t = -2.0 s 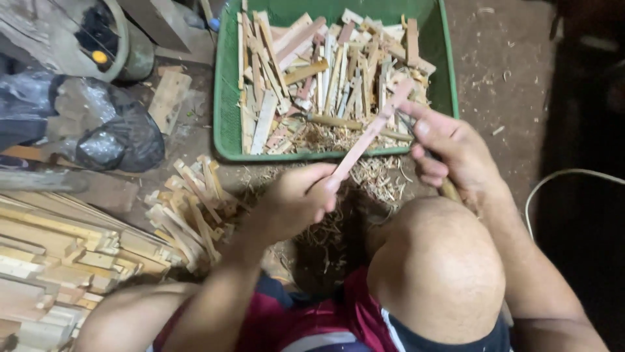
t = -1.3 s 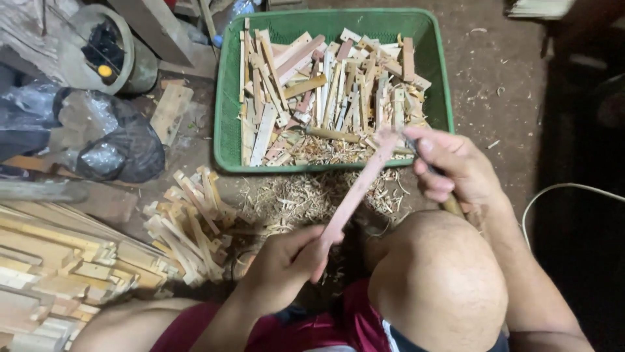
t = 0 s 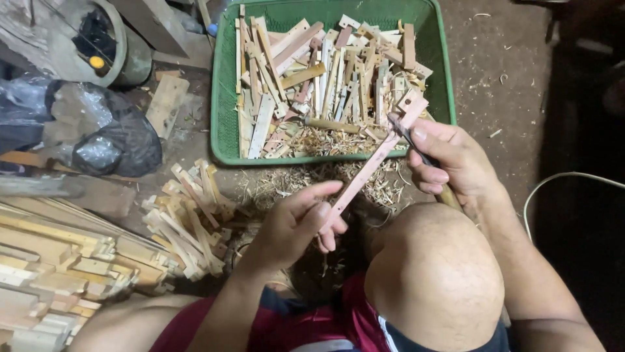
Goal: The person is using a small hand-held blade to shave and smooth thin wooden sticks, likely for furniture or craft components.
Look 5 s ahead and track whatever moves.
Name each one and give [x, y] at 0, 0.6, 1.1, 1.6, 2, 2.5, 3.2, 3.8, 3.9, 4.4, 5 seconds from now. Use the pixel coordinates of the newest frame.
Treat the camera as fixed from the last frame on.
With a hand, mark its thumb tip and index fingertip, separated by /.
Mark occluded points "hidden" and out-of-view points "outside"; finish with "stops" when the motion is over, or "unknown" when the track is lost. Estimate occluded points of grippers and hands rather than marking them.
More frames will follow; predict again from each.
long-handled carving knife: [449, 199] [446, 200] [444, 203] [440, 207] [443, 199] [443, 204] [454, 207] [446, 202] [444, 203] [438, 196] [433, 200]
pink notched wooden stick: [369, 168] [367, 152] [351, 167] [368, 141] [336, 189] [356, 177] [358, 180] [368, 158] [368, 159] [364, 158] [361, 140]
left hand: [326, 205]/[341, 184] [346, 196]/[352, 169] [328, 222]/[334, 184] [344, 191]/[348, 153] [314, 246]/[311, 207] [346, 204]/[349, 170] [351, 216]/[347, 187] [397, 160]/[375, 173] [392, 160]/[369, 175] [380, 162]/[374, 180] [353, 175]/[356, 143]
right hand: [419, 134]/[401, 120] [404, 148]/[386, 127] [399, 157]/[379, 137] [393, 162]/[373, 129] [398, 151]/[377, 141] [396, 160]/[383, 163] [395, 167]/[375, 158] [402, 160]/[392, 108] [399, 159]/[388, 109] [402, 143]/[388, 112] [389, 147]/[388, 103]

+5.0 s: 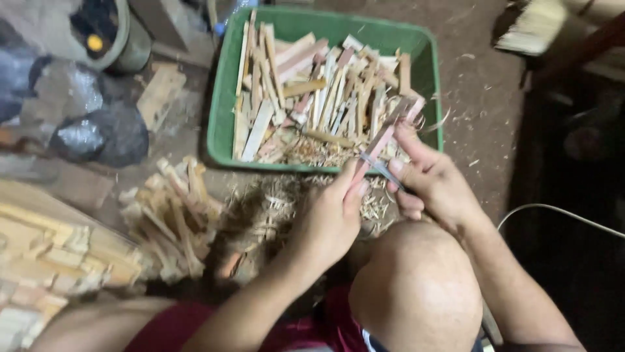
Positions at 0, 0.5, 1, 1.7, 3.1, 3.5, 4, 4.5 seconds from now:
long-handled carving knife: [432, 219] [435, 216] [437, 216] [439, 215] [439, 220] [447, 218] [450, 218] [447, 231]
pink notched wooden stick: [371, 154] [358, 195] [351, 167] [360, 165] [356, 169] [367, 155] [374, 163] [400, 162]
left hand: [361, 188]/[365, 157] [351, 224]/[362, 210] [333, 182]/[342, 188] [350, 176]/[356, 171] [347, 182]/[355, 172] [320, 176]/[327, 152] [365, 162]/[381, 170] [372, 202]/[389, 180]
right hand: [395, 164]/[397, 122] [406, 161]/[390, 139] [413, 170]/[397, 129] [412, 162]/[413, 120] [403, 172]/[385, 135] [430, 159]/[426, 155] [428, 165]/[408, 137] [408, 182]/[392, 161]

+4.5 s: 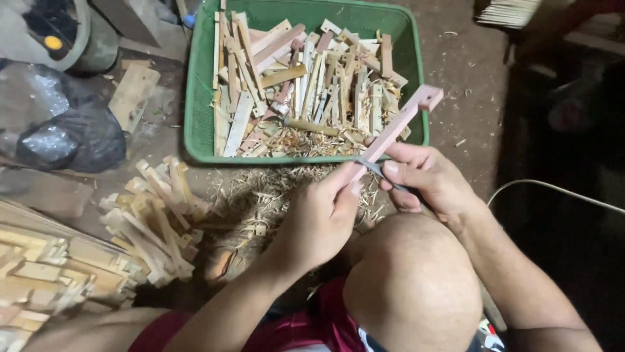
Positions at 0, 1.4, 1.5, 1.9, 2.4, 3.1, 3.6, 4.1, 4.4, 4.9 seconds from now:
pink notched wooden stick: [379, 147] [373, 144] [372, 150] [357, 195] [352, 196] [345, 202] [363, 171] [351, 180] [371, 152] [360, 188]
left hand: [353, 190]/[369, 166] [355, 172]/[372, 166] [349, 188]/[365, 180] [326, 250]/[344, 232] [331, 234]/[346, 220] [322, 249]/[322, 224] [340, 218]/[343, 193] [331, 208]/[341, 197] [349, 193]/[361, 176] [334, 210]/[358, 212]
right hand: [390, 167]/[373, 146] [386, 166]/[369, 136] [390, 171]/[371, 148] [398, 163]/[400, 182] [389, 175]/[371, 170] [393, 169]/[390, 181] [393, 168]/[370, 155] [400, 156]/[384, 133] [383, 171]/[366, 149] [425, 148]/[400, 134]

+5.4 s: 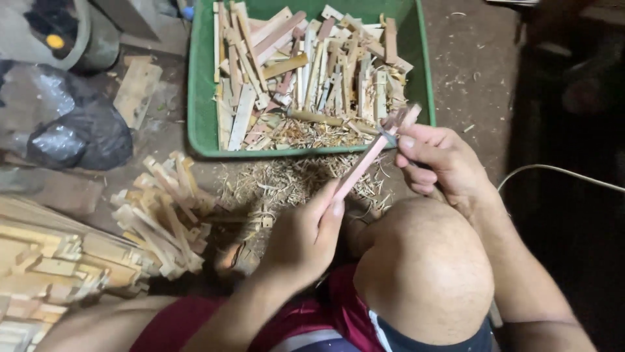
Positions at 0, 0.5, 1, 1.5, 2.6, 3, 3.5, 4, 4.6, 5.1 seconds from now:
long-handled carving knife: [439, 197] [427, 196] [430, 197] [428, 197] [431, 195] [423, 195] [428, 192] [438, 193] [428, 196] [437, 189]
pink notched wooden stick: [361, 166] [349, 159] [348, 155] [370, 133] [349, 160] [351, 155] [339, 143] [370, 160] [367, 144] [356, 180]
left hand: [338, 206]/[345, 180] [319, 195]/[330, 170] [325, 170]/[346, 179] [343, 181]/[348, 154] [315, 186]/[327, 182] [321, 180]/[333, 155] [339, 147]/[339, 129] [357, 189]/[359, 189] [351, 178]/[361, 160] [328, 222]/[342, 203]
right hand: [408, 143]/[390, 128] [404, 154]/[390, 113] [395, 152]/[373, 115] [387, 159]/[369, 125] [414, 155]/[392, 110] [407, 142]/[403, 158] [393, 144]/[386, 143] [410, 141]/[398, 129] [383, 157]/[368, 144] [408, 148]/[393, 146]

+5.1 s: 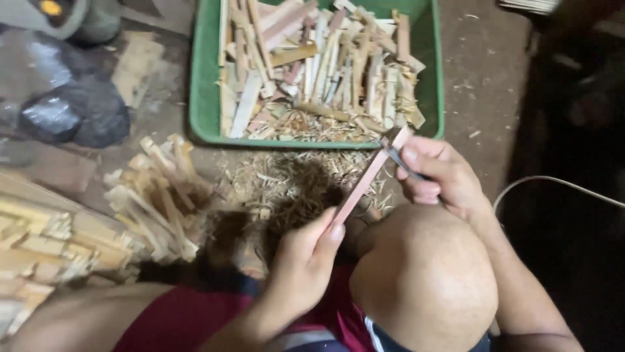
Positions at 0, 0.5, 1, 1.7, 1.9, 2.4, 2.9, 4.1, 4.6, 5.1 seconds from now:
long-handled carving knife: [441, 201] [446, 197] [315, 80] [202, 216] [188, 212] [264, 132] [324, 101] [360, 109] [332, 168] [309, 127]
pink notched wooden stick: [359, 189] [368, 188] [253, 117] [139, 211] [153, 230] stops
pale thin wooden slat: hidden hidden hidden hidden hidden hidden hidden [307, 109] [252, 164] [264, 110]
left hand: [330, 232]/[345, 212] [339, 220]/[358, 226] [237, 198]/[244, 193] [126, 225]/[123, 232] [185, 213]/[194, 216] [228, 163]/[226, 161] [253, 150]/[256, 145] [300, 124]/[273, 93] [228, 134]/[249, 113] [246, 136]/[240, 111]
right hand: [413, 159]/[398, 156] [414, 153]/[400, 140] [245, 53]/[270, 73] [128, 198]/[130, 193] [120, 156]/[120, 159] [228, 98]/[239, 101] [289, 59]/[298, 62] [316, 66]/[324, 77] [280, 94]/[295, 119] [283, 71]/[281, 81]

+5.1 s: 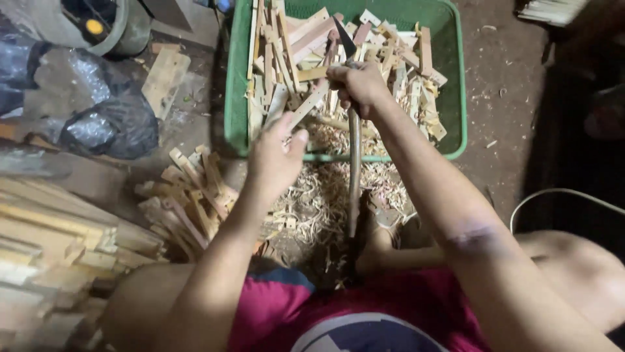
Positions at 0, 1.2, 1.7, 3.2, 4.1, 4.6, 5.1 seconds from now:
long-handled carving knife: [354, 127] [419, 62] [444, 157] [493, 219] [480, 221] [479, 212] [474, 218]
pale thin wooden slat: [305, 108] [293, 117] stops
yellowish notched wooden stick: hidden [361, 34] [330, 105] [343, 161] [424, 177] [386, 144] [341, 163]
left hand: [301, 137]/[294, 111] [313, 96]/[309, 79] [335, 121]/[328, 116] [439, 159]/[394, 153] [419, 160]/[419, 168] [340, 160]/[332, 157] [419, 162]/[386, 144]
right hand: [333, 69]/[329, 79] outside/[398, 3] [410, 50]/[380, 80] [466, 143]/[447, 120] [436, 152]/[420, 132] [461, 134]/[444, 119] [436, 150]/[421, 123]

